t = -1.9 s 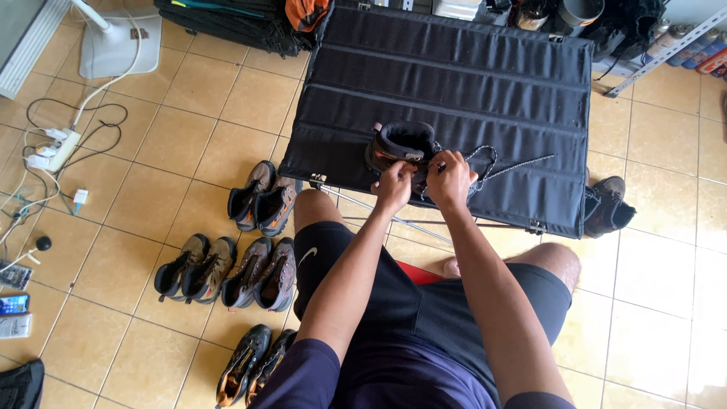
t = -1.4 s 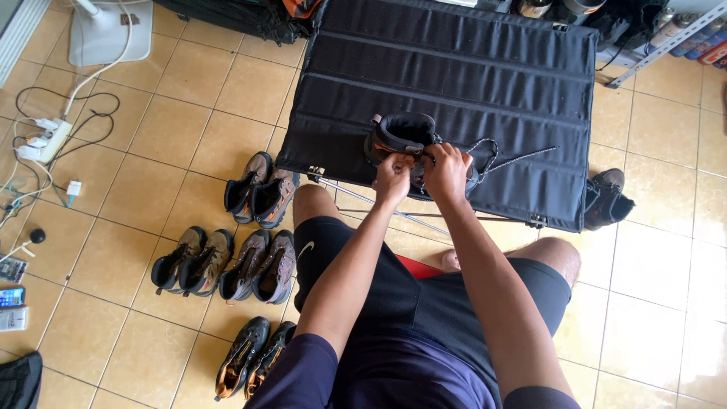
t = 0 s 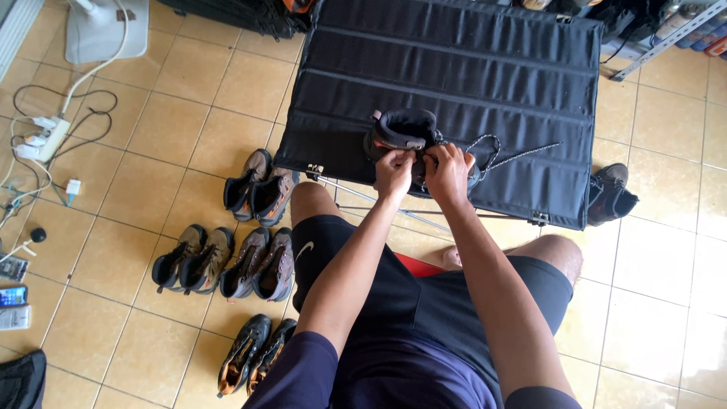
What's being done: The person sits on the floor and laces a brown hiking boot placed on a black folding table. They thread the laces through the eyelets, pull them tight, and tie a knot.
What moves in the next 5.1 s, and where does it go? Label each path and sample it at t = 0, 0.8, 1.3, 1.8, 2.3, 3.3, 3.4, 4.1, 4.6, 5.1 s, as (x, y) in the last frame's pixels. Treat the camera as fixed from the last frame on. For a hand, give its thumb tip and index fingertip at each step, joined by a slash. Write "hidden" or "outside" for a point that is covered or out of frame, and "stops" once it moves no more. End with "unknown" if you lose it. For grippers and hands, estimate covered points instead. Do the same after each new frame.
speckled black shoelace: (480, 158) (482, 157) (481, 158) (417, 156) (456, 150) (486, 173) stops
left hand: (412, 152)/(413, 154) (416, 160)/(413, 159) (414, 154)/(407, 159) (333, 157)/(327, 152) (372, 162)/(372, 160) (405, 162)/(403, 161) (410, 162)/(409, 162) (418, 156)/(417, 157) stops
right hand: (425, 159)/(429, 156) (429, 156)/(434, 153) (419, 157)/(423, 156) (431, 165)/(435, 161) (480, 156)/(485, 158) (436, 157)/(439, 159) (444, 162)/(450, 162) (426, 162)/(428, 161) stops

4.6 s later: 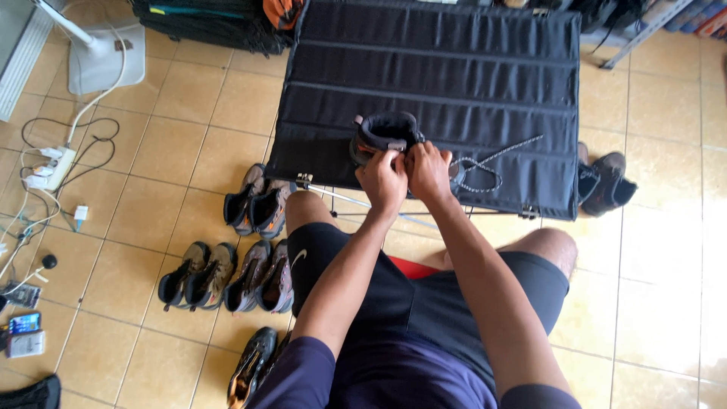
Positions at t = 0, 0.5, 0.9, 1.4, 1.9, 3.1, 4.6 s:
brown hiking boot: (402, 151) (404, 152) (403, 151) (403, 152) (402, 151) (398, 156) (410, 170)
speckled black shoelace: (468, 172) (469, 173) (467, 172) (469, 172) (469, 171) (459, 132) (480, 185)
left hand: (402, 157)/(399, 157) (399, 157)/(396, 157) (398, 159)/(398, 155) (399, 166)/(400, 160) (400, 175)/(401, 157) (471, 191)/(473, 162) (405, 143)/(412, 121)
right hand: (406, 161)/(411, 159) (408, 165)/(412, 163) (408, 165)/(413, 161) (411, 166)/(417, 161) (410, 167)/(414, 164) outside (510, 195)/(511, 197)

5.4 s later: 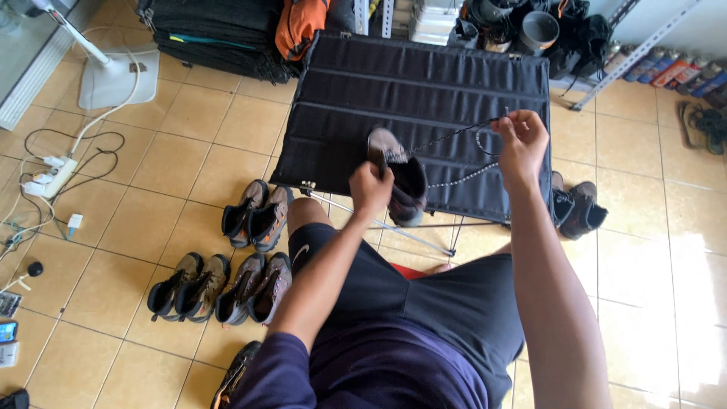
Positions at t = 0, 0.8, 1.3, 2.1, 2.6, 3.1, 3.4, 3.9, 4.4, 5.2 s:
brown hiking boot: (398, 176) (382, 176) (428, 165) (442, 171) (442, 171) (443, 171) (444, 171) (438, 176) stops
speckled black shoelace: (466, 132) (445, 159) (404, 167) (429, 184) (435, 190) (438, 172) (440, 172) (435, 173) (432, 172) (428, 172)
left hand: (388, 170)/(380, 177) (371, 173)/(379, 165) (371, 152)/(369, 155) (445, 228)/(441, 233) (464, 282)/(453, 279) (435, 195)/(441, 180) (440, 185)/(442, 183) (430, 187)/(430, 185) (427, 201)/(424, 197) (426, 204)/(419, 198)
right hand: (503, 120)/(506, 117) (380, 211)/(390, 186) (457, 174)/(455, 162) (432, 193)/(437, 192) (440, 193)/(442, 194) (480, 190)/(470, 197) (479, 196)/(471, 203) (447, 204)/(440, 203) (451, 194)/(448, 198) (453, 192)/(449, 194)

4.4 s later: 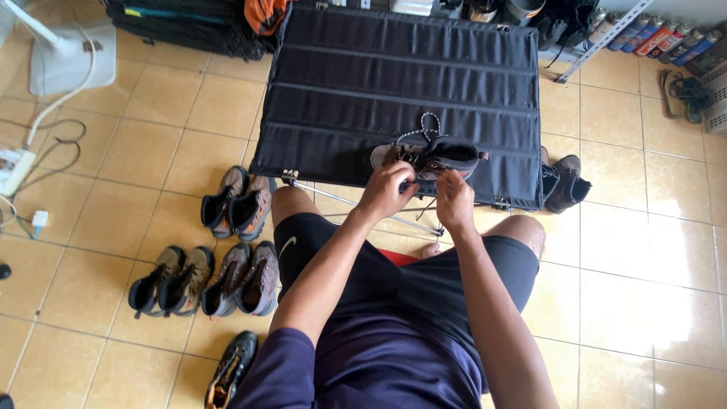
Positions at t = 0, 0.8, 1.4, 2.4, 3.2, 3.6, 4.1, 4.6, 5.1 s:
left hand: (417, 187)/(413, 183) (415, 189)/(407, 183) (375, 189)/(373, 192) (389, 190)/(390, 177) (371, 179)/(372, 181) (414, 177)/(412, 168) (407, 187)/(401, 195) (421, 180)/(416, 171) (413, 176)/(410, 176)

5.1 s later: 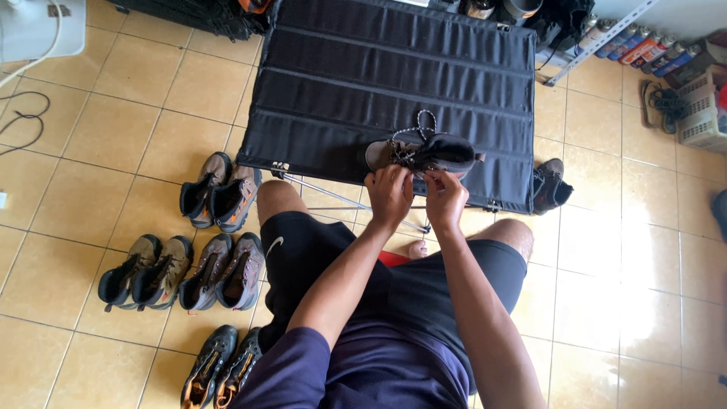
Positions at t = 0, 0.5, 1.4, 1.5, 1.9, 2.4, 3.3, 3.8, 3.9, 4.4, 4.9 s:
left hand: (412, 174)/(409, 174) (407, 181)/(404, 181) (416, 175)/(412, 171) (413, 171)/(412, 169) (414, 172)/(409, 172) (414, 170)/(410, 167) (414, 172)/(414, 172) (412, 167)/(412, 166) (410, 165)/(410, 169) (416, 165)/(414, 167) (399, 168)/(399, 168)

